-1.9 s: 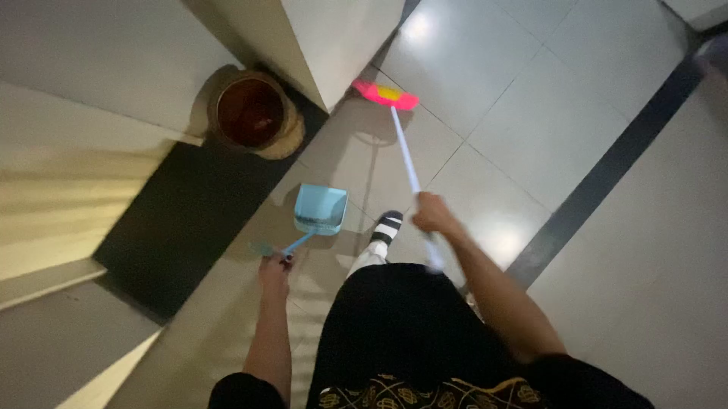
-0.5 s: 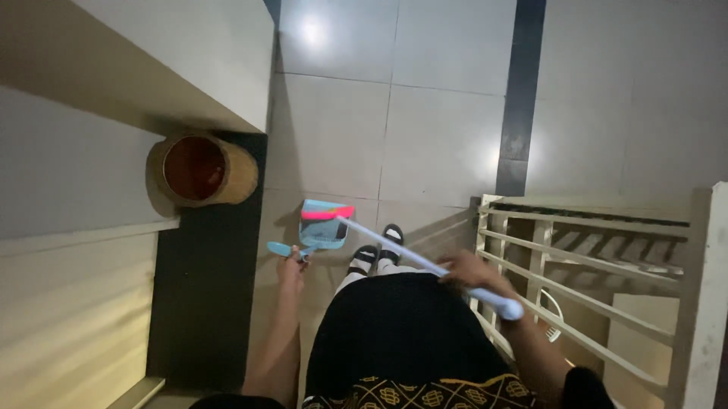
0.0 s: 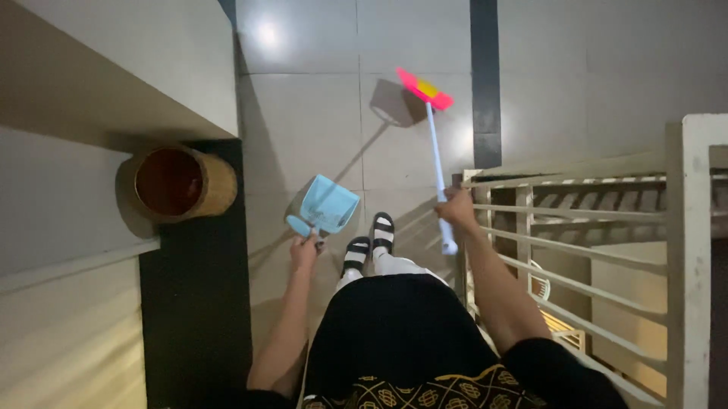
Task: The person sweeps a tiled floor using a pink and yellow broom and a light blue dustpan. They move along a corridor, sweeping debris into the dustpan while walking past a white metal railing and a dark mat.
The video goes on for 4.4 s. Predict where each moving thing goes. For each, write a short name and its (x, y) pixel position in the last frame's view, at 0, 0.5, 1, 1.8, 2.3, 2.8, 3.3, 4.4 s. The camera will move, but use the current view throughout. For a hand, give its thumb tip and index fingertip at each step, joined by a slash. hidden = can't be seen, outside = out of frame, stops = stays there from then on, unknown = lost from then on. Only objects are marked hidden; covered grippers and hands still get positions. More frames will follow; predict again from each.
pink and yellow broom: (436, 148) (393, 251) (477, 189) (477, 193) (513, 293) (493, 210) (468, 292) (403, 231)
light blue dustpan: (326, 208) (345, 202) (376, 216) (405, 223) (415, 234) (420, 239) (399, 247) (313, 278)
left hand: (316, 232)/(314, 234) (335, 227)/(333, 234) (360, 221)/(356, 225) (388, 232)/(380, 234) (402, 235)/(397, 239) (384, 262)/(379, 264) (366, 277)/(364, 279) (306, 306)/(313, 304)
right hand: (432, 209)/(436, 204) (453, 314)/(451, 311) (472, 244)/(478, 233) (485, 262)/(485, 250) (549, 360)/(535, 350) (492, 283)/(491, 260) (525, 363)/(505, 338) (444, 278)/(447, 263)

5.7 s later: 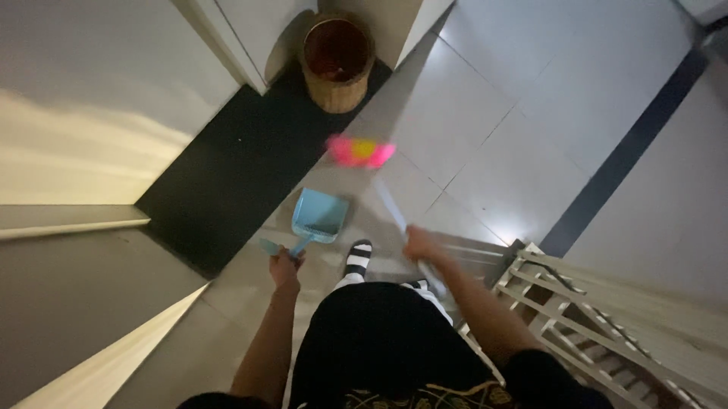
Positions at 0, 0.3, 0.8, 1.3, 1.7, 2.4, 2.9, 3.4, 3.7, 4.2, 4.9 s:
pink and yellow broom: (389, 202) (377, 247) (352, 202) (323, 198) (310, 153) (268, 133) (273, 176) (271, 207) (257, 197) (240, 254) (218, 253)
light blue dustpan: (317, 218) (310, 221) (284, 232) (258, 229) (253, 209) (236, 214) (236, 216) (221, 239) (216, 246) (198, 288) (219, 301)
left hand: (282, 247)/(285, 248) (280, 252)/(281, 252) (266, 277)/(270, 275) (238, 263)/(242, 261) (242, 248)/(248, 249) (218, 259)/(228, 256) (232, 250)/(232, 253) (226, 271)/(228, 270) (227, 284)/(229, 281) (207, 318)/(209, 317) (220, 344)/(227, 343)
right hand: (401, 254)/(406, 237) (419, 290)/(419, 273) (381, 245)/(381, 229) (381, 225)/(373, 209) (346, 192)/(347, 176) (315, 170)/(315, 158) (337, 180)/(329, 169) (322, 217)/(321, 205) (317, 201)/(313, 186) (280, 261)/(283, 245) (266, 265)/(267, 249)

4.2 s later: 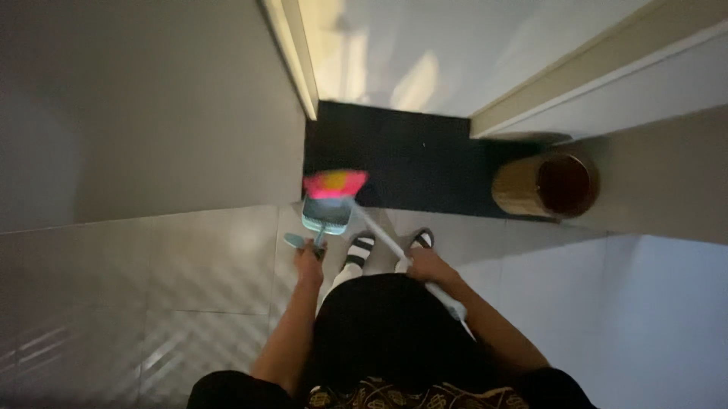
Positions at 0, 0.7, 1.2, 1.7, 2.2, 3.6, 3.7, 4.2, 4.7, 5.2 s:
pink and yellow broom: (375, 228) (366, 212) (451, 210) (375, 272) (485, 242) (441, 335) (464, 351) (507, 326) (452, 349) (432, 294)
light blue dustpan: (325, 215) (316, 233) (319, 228) (332, 227) (370, 210) (433, 258) (436, 256) (405, 264) (395, 264) (375, 267)
left hand: (309, 240)/(308, 240) (286, 261)/(286, 264) (283, 259)/(284, 264) (303, 240)/(303, 244) (339, 226)/(339, 226) (404, 244)/(400, 245) (398, 247)/(396, 246) (355, 261)/(349, 251) (342, 258)/(341, 252) (328, 262)/(326, 258)
right hand: (401, 269)/(406, 256) (389, 259)/(396, 247) (472, 268)/(481, 258) (404, 312)/(407, 298) (472, 288)/(482, 280) (437, 401)/(438, 380) outside/(460, 396) (472, 354)/(477, 351) outside/(452, 392) (393, 338)/(399, 331)

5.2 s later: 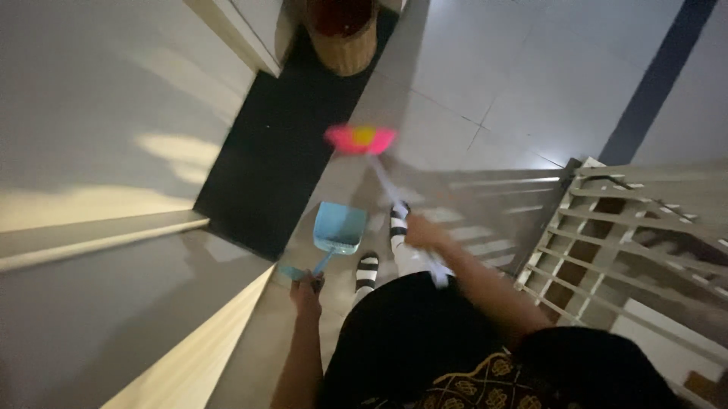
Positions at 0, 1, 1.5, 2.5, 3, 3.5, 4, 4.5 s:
pink and yellow broom: (389, 186) (407, 238) (486, 270) (539, 296) (502, 330) (569, 205) (467, 312) (517, 211)
light blue dustpan: (338, 231) (349, 241) (369, 242) (434, 256) (443, 256) (443, 246) (433, 254) (400, 264)
left hand: (307, 273)/(307, 272) (332, 278)/(329, 273) (356, 267)/(353, 265) (414, 276)/(405, 274) (415, 260)/(402, 259) (401, 289)/(395, 286) (389, 274)/(382, 273) (359, 298)/(355, 295)
right hand: (409, 243)/(411, 233) (418, 293)/(423, 278) (498, 336)/(508, 340) (513, 352)/(528, 336) (517, 389)/(512, 366) (546, 240)/(551, 235) (495, 362)/(485, 341) (513, 256)/(516, 262)

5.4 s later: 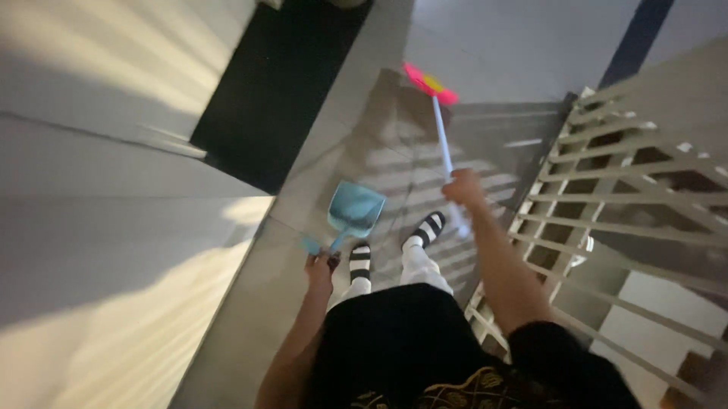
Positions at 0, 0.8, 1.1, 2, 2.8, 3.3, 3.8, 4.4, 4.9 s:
pink and yellow broom: (441, 136) (395, 168) (362, 162) (364, 124) (392, 212) (361, 236) (410, 246) (373, 307) (449, 317)
light blue dustpan: (354, 211) (319, 230) (298, 257) (275, 255) (284, 252) (294, 260) (300, 257) (324, 281) (332, 274)
left hand: (327, 251)/(325, 248) (292, 271)/(292, 275) (267, 292)/(266, 296) (251, 302)/(254, 307) (254, 304)/(257, 300) (252, 287)/(250, 286) (259, 294)/(257, 292) (292, 297)/(290, 299) (313, 293)/(310, 294)
right hand: (446, 195)/(448, 187) (421, 217)/(423, 194) (381, 220)/(385, 203) (372, 185)/(381, 173) (428, 246)/(423, 232) (378, 270)/(382, 254) (438, 286)/(439, 271) (378, 354)/(387, 331) (440, 394)/(453, 369)

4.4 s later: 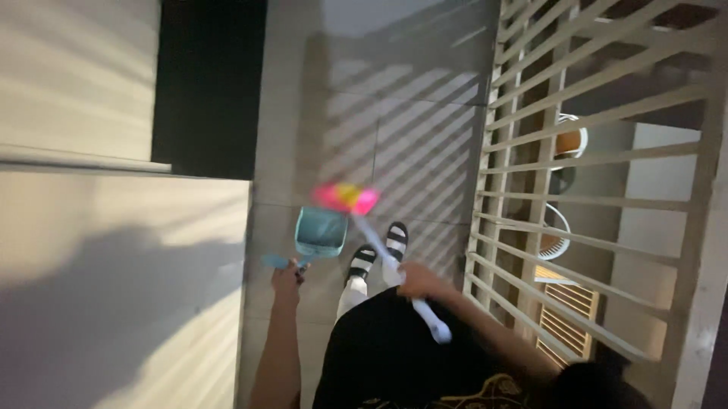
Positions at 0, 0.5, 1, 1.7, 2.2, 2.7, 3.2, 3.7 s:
pink and yellow broom: (378, 244) (448, 220) (406, 280) (428, 250) (410, 271) (488, 208) (497, 115) (520, 158)
light blue dustpan: (320, 234) (324, 225) (362, 225) (378, 221) (371, 222) (386, 220) (397, 211) (402, 207)
left hand: (294, 259)/(294, 262) (313, 248)/(311, 251) (355, 245)/(351, 244) (353, 244)/(344, 245) (351, 235)/(344, 241) (366, 232)/(361, 234) (383, 236)/(380, 242) (390, 227)/(381, 234)
right hand: (397, 283)/(400, 262) (465, 292)/(471, 267) (426, 332)/(427, 322) (422, 293)/(431, 283) (402, 327)/(412, 323) (559, 192)/(538, 215) (492, 137)/(503, 140) (582, 143)/(582, 170)

